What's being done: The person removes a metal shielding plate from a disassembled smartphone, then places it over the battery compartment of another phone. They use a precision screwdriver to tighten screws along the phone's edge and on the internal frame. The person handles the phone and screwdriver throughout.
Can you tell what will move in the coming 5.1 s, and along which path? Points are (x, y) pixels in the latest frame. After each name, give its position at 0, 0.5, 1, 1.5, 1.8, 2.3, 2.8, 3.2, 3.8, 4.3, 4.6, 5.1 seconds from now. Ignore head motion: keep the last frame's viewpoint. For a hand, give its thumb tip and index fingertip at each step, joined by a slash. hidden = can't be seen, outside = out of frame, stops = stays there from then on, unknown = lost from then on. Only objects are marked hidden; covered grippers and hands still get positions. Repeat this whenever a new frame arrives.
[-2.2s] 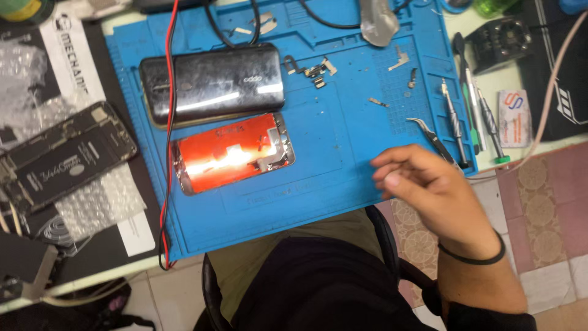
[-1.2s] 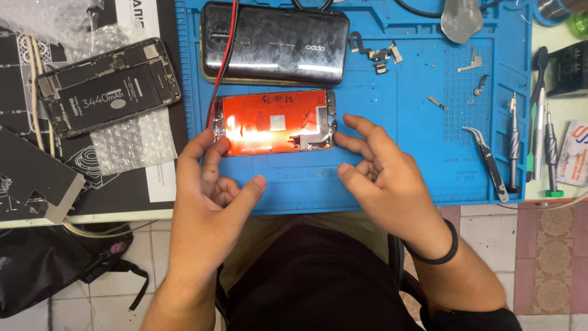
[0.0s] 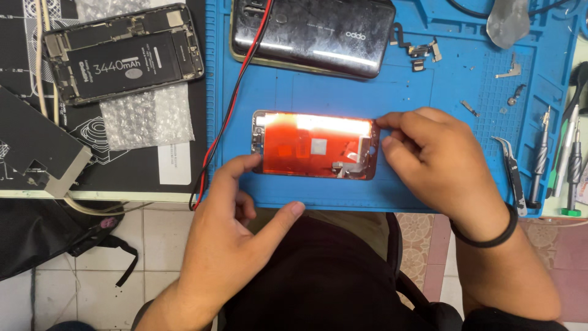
phone display with red backing: (315, 145) (332, 163) (336, 162) stops
black metal shield plate: (39, 143) (39, 143) (39, 143) (39, 143) (39, 143) (39, 143) (65, 126) (23, 143) (220, 169) (324, 149) (355, 161) (357, 169)
left hand: (296, 213)/(256, 161) (295, 246)/(263, 185) (279, 223)/(261, 173) (303, 252)/(291, 184) (269, 238)/(247, 181) (205, 246)/(167, 199) (46, 142)/outside (4, 185)/outside (202, 224)/(123, 159) (311, 197)/(289, 157) (341, 210)/(326, 172) (263, 195)/(242, 170)
right hand: (389, 139)/(380, 121) (416, 164)/(410, 139) (498, 157)/(509, 144) (449, 199)/(452, 184) (436, 194)/(438, 178) (427, 184)/(427, 162) (450, 169)/(446, 152) (461, 176)/(453, 161) (454, 201)/(443, 190) (411, 229)/(434, 163) (362, 228)/(415, 141) (373, 214)/(400, 140)

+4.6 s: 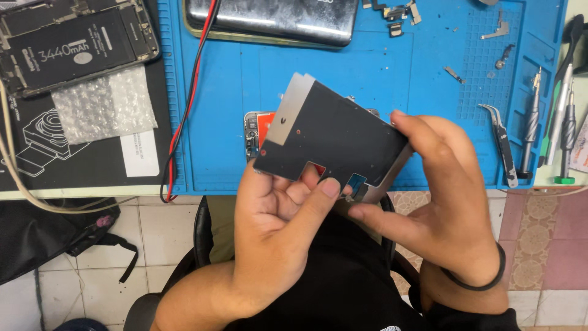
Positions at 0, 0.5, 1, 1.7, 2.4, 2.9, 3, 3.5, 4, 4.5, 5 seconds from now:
black metal shield plate: (333, 140) (339, 148) (318, 189) (317, 185) (311, 206) (313, 185) (313, 183) (309, 183) (306, 180) (270, 170) (305, 181)
left hand: (325, 192)/(307, 153) (245, 182)/(221, 158) (266, 197)/(308, 178) (284, 200)/(308, 175) (336, 222)/(332, 186) (314, 256)/(311, 180) (321, 238)/(296, 174) (311, 214)/(311, 184) (309, 214)/(313, 185) (278, 201)/(278, 176) (307, 215)/(304, 187)
right hand: (349, 210)/(397, 114) (362, 196)/(384, 115) (349, 226)/(383, 139) (346, 226)/(378, 144) (340, 235)/(373, 158) (340, 224)/(378, 152) (342, 221)/(381, 152) (347, 210)/(347, 198) (346, 219)/(342, 218) (409, 200)/(426, 198) (421, 178)/(443, 160)

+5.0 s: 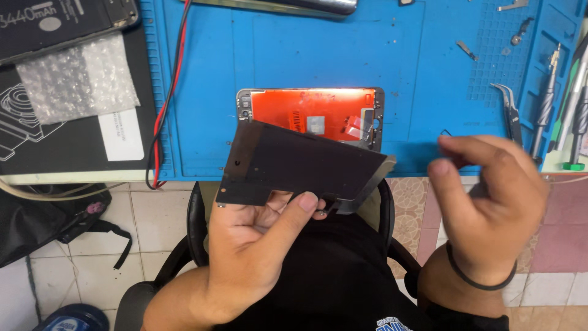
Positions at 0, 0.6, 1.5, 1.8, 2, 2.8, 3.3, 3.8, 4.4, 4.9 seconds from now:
black metal shield plate: (303, 165) (318, 128) (315, 129) (306, 128) (308, 127) (315, 133) (318, 134) (318, 130) (318, 126) (313, 123)
left hand: (304, 202)/(302, 173) (283, 156)/(269, 132) (284, 170)/(251, 126) (276, 166)/(243, 122) (276, 168)/(246, 122) (286, 173)/(259, 129) (289, 176)/(258, 132) (344, 166)/(342, 134) (339, 154)/(328, 155) (306, 163)/(300, 135)
right hand: (423, 164)/(447, 145) (354, 175)/(384, 97) (356, 178)/(366, 98) (350, 178)/(359, 99) (351, 176)/(361, 95) (359, 175)/(363, 116) (361, 177)/(364, 132) (359, 178)/(364, 135) (355, 177)/(355, 140) (358, 168)/(356, 131)

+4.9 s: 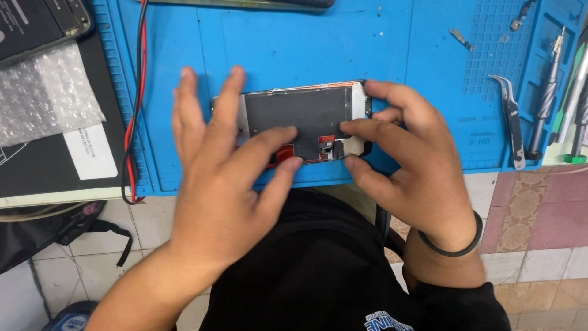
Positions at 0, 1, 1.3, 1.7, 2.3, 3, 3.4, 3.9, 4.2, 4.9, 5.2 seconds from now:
gray precision screwdriver with dark cap: (548, 94) (548, 94) (548, 94) (548, 94) (548, 94) (548, 94) (548, 94) (522, 97) (540, 94) (536, 112) (541, 89)
left hand: (296, 164)/(288, 135) (274, 175)/(254, 145) (288, 191)/(272, 154) (284, 188)/(264, 155) (288, 186)/(261, 146) (300, 176)/(267, 121) (251, 187)/(210, 136) (173, 171)/(153, 163) (172, 169)/(154, 160) (185, 166)/(172, 161) (194, 168)/(178, 162)
right hand: (351, 164)/(347, 127) (370, 164)/(377, 138) (358, 180)/(360, 160) (359, 166)/(371, 133) (356, 144)/(361, 109) (353, 144)/(356, 107) (415, 137)/(431, 116) (499, 100)/(518, 95) (517, 99)/(529, 89) (511, 122)/(519, 108) (520, 95)/(532, 90)

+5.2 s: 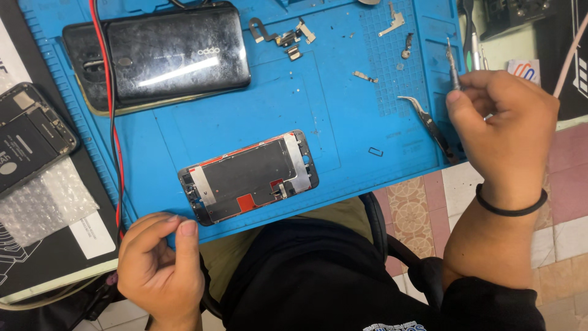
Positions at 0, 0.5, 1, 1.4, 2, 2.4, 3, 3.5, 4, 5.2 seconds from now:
left hand: (190, 224)/(175, 221) (202, 220)/(186, 217) (206, 221)/(189, 219) (211, 221)/(193, 219) (225, 218)/(205, 218) (226, 220)/(207, 220) (227, 221)/(206, 221) (210, 223)/(190, 221) stops
right hand: (456, 93)/(465, 85) (456, 97)/(465, 87) (465, 94)/(479, 83) (480, 102)/(490, 86) (385, 136)/(387, 127) (358, 157)/(361, 147) (359, 159)/(362, 149) (427, 124)/(432, 124) (450, 91)/(458, 83) (462, 94)/(475, 87)

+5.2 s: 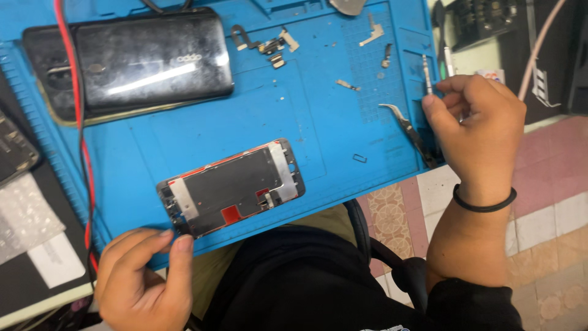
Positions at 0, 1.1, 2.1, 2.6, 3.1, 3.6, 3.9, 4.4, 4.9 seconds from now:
gray precision screwdriver with green cap: hidden (453, 119) (380, 165) (359, 185) (342, 211) (331, 224) (321, 234) (314, 238) (336, 215)
left hand: (187, 236)/(165, 234) (215, 228)/(194, 230) (303, 208)/(245, 161) (291, 213)/(236, 167) (294, 239)/(249, 203) (284, 256)/(232, 233) (280, 264)/(228, 252) (274, 265)/(211, 264) (257, 267)/(162, 241)
right hand: (435, 101)/(447, 95) (467, 127)/(473, 118) (409, 159)/(402, 157) (387, 178)/(382, 170) (385, 201)/(381, 184) (374, 210)/(367, 197) (365, 217)/(353, 209) (360, 217)/(347, 209) (366, 209)/(359, 197)

